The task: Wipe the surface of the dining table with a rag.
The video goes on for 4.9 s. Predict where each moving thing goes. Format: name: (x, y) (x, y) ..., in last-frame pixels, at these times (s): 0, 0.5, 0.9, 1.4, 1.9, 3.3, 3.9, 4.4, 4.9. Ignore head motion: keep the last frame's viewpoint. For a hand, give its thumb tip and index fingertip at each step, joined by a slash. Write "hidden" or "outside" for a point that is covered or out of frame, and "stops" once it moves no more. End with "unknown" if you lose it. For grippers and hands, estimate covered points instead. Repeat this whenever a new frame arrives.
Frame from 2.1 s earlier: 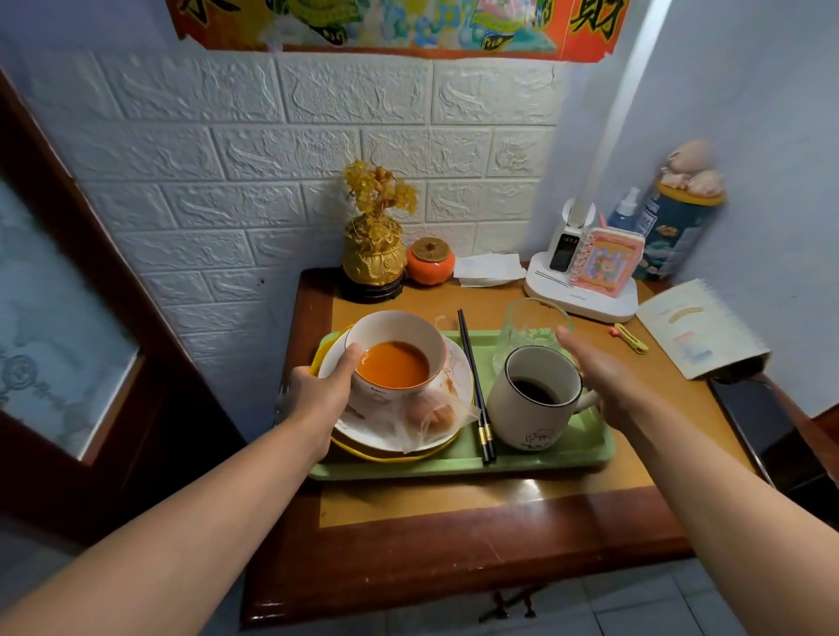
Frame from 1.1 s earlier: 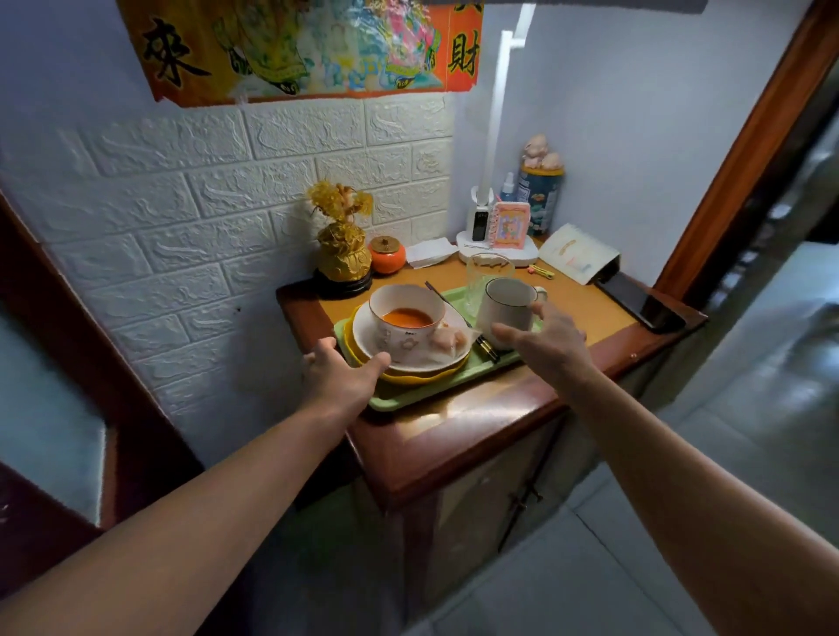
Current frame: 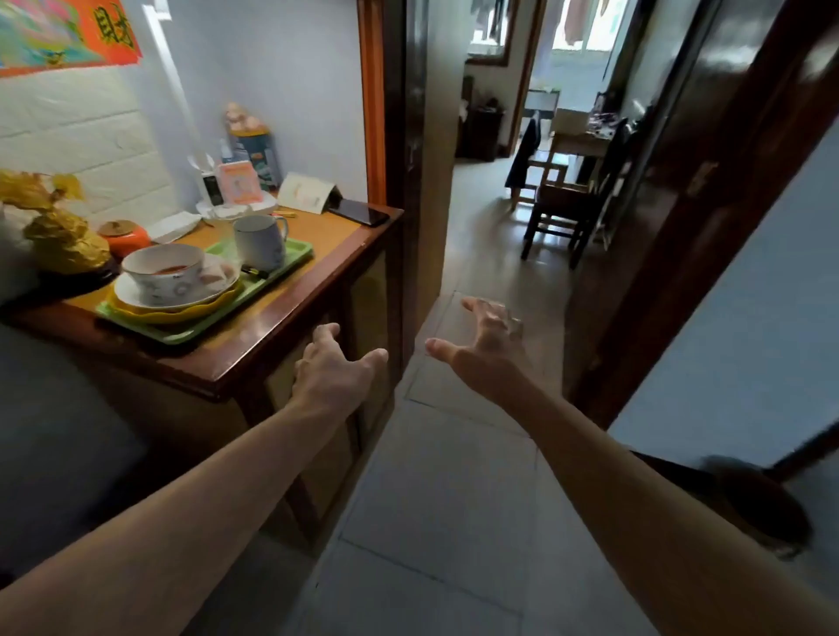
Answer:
left hand: (383, 345)/(333, 320) (656, 534)/(622, 440) unknown
right hand: (427, 334)/(464, 289) (718, 570)/(836, 517) unknown

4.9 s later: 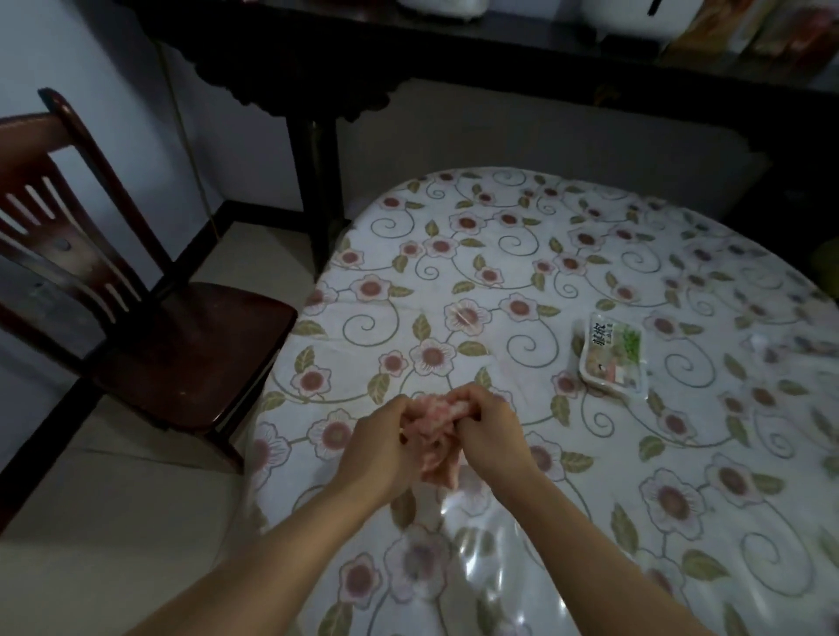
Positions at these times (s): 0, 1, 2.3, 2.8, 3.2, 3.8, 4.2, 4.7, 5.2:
pink patterned rag: (434, 435) (450, 290) (459, 327) (531, 364) (535, 371) (532, 331) (483, 284) (496, 323) (528, 303)
left hand: (426, 429)/(431, 417) (416, 327)/(418, 294) (414, 325)/(420, 293) (416, 347)/(424, 310) (420, 345)/(426, 312) (440, 312)/(443, 282) (443, 309)/(445, 282) (442, 308)/(444, 282) (381, 318)/(372, 291)
right hand: (467, 420)/(442, 407) (438, 292)/(436, 277) (459, 333)/(452, 305) (514, 368)/(525, 343) (519, 372)/(536, 346) (514, 322)/(527, 304) (471, 273)/(478, 260) (486, 332)/(488, 299) (501, 293)/(516, 282)

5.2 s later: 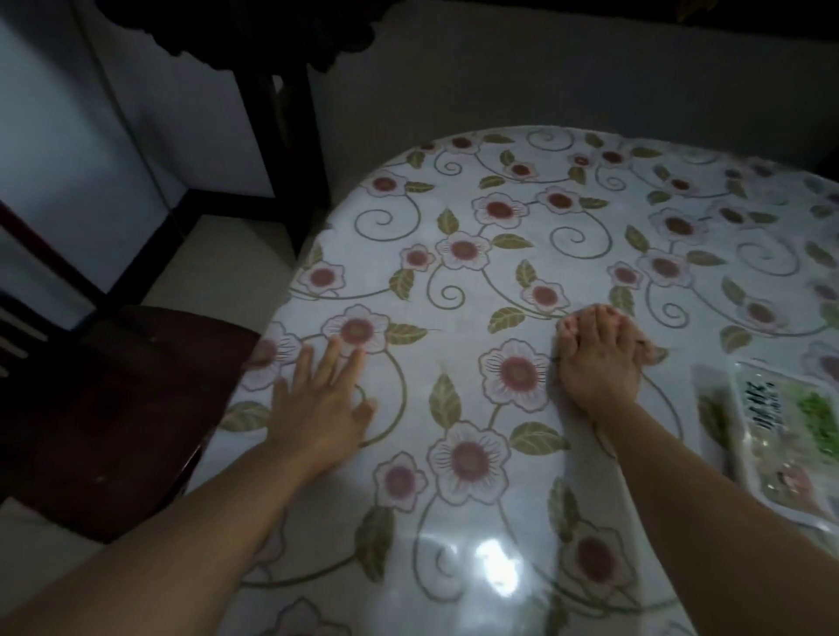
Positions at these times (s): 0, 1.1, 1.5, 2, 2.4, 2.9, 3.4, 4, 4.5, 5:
pink patterned rag: (600, 333) (347, 430) (601, 498) (543, 529) outside outside outside outside outside outside
left hand: (373, 390)/(358, 340) (324, 497)/(301, 417) (317, 538)/(294, 447) (298, 628)/(255, 513) outside outside outside outside outside outside
right hand: (568, 330)/(589, 307) (319, 488)/(318, 412) (557, 498)/(584, 444) (545, 567)/(527, 470) outside/(347, 622) outside/(702, 594) outside outside outside outside

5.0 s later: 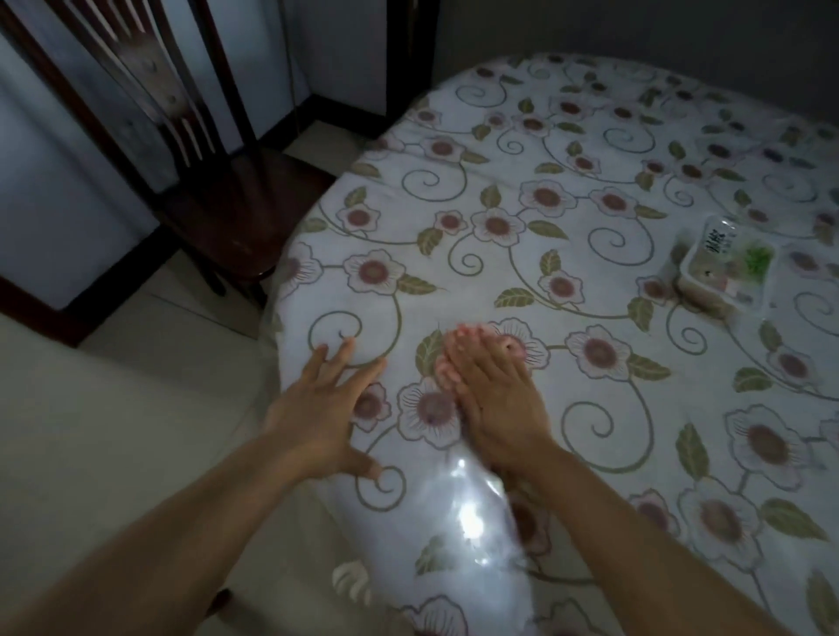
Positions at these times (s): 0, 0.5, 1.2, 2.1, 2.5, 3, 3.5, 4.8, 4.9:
pink patterned rag: (477, 354) (392, 266) (398, 407) (700, 631) (769, 620) outside outside stops
white tissue box with wooden lid: outside outside outside outside outside outside outside (636, 287) (621, 280)
left hand: (388, 470)/(380, 348) (383, 464)/(356, 334) (376, 522)/(337, 387) (484, 571)/(497, 479) (616, 583)/(639, 512) (645, 586)/(660, 503) outside (683, 336)/(647, 288) (663, 331)/(629, 288)
right hand: (456, 377)/(457, 331) (363, 279)/(368, 254) (371, 453)/(366, 403) outside/(673, 590) outside/(745, 556) (826, 625)/(831, 541) outside outside outside

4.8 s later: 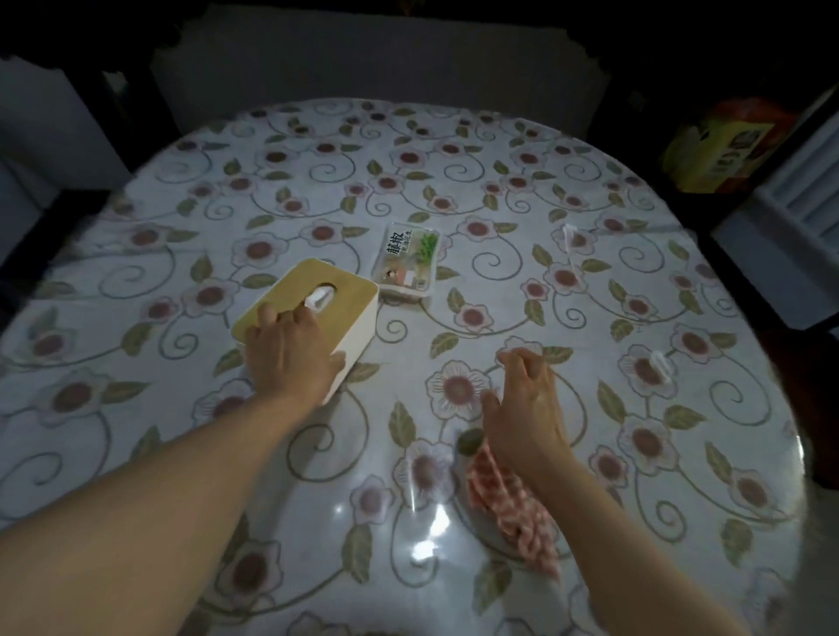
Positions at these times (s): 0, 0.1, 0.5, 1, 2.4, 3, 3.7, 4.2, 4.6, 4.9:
pink patterned rag: (511, 505) (511, 505) (493, 474) (492, 426) (483, 299) (481, 240) (575, 209) (575, 220) (577, 229) (588, 225)
left hand: (344, 348)/(304, 322) (334, 349)/(295, 326) (411, 427)/(418, 384) (417, 419)/(423, 373) (433, 353)/(434, 319) (469, 276)/(454, 244) (493, 256)/(489, 218) (508, 249)/(508, 224) stops
right hand: (489, 389)/(502, 354) (498, 396)/(502, 359) (506, 498)/(495, 458) (496, 451)/(479, 407) (476, 335)/(459, 305) (468, 277)/(458, 266) (557, 233)/(562, 200) (564, 248)/(552, 227) (563, 263)/(557, 229) (574, 249)/(571, 231)

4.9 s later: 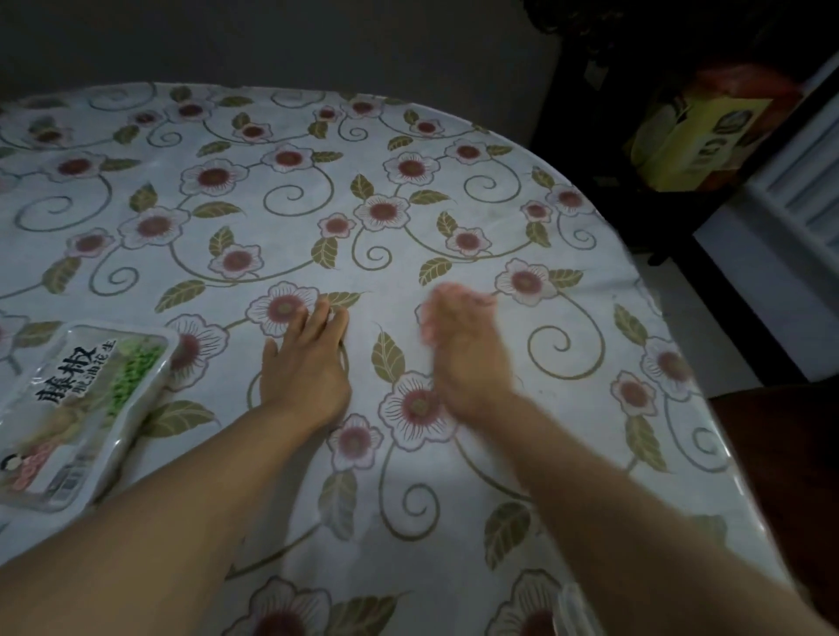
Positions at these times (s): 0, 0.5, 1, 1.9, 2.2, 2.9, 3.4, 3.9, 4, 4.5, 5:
pink patterned rag: (456, 311) (486, 342) (430, 333) (413, 367) (434, 259) (359, 446) (402, 431) (393, 439) (511, 396) (510, 599) outside
left hand: (330, 350)/(337, 299) (337, 390)/(345, 329) (345, 370)/(352, 320) (343, 338)/(349, 286) (340, 334)/(347, 289) (329, 434)/(333, 369) (310, 507)/(335, 427) (315, 507)/(339, 428) (313, 505)/(336, 429) (385, 635)/(398, 540) (376, 635)/(391, 543)
right hand: (452, 339)/(453, 299) (509, 334)/(488, 336) (442, 348)/(448, 303) (426, 384)/(397, 350) (418, 277)/(417, 250) (375, 490)/(358, 431) (408, 483)/(382, 424) (417, 471)/(383, 419) (512, 432)/(485, 391) outside/(470, 599) outside/(520, 627)

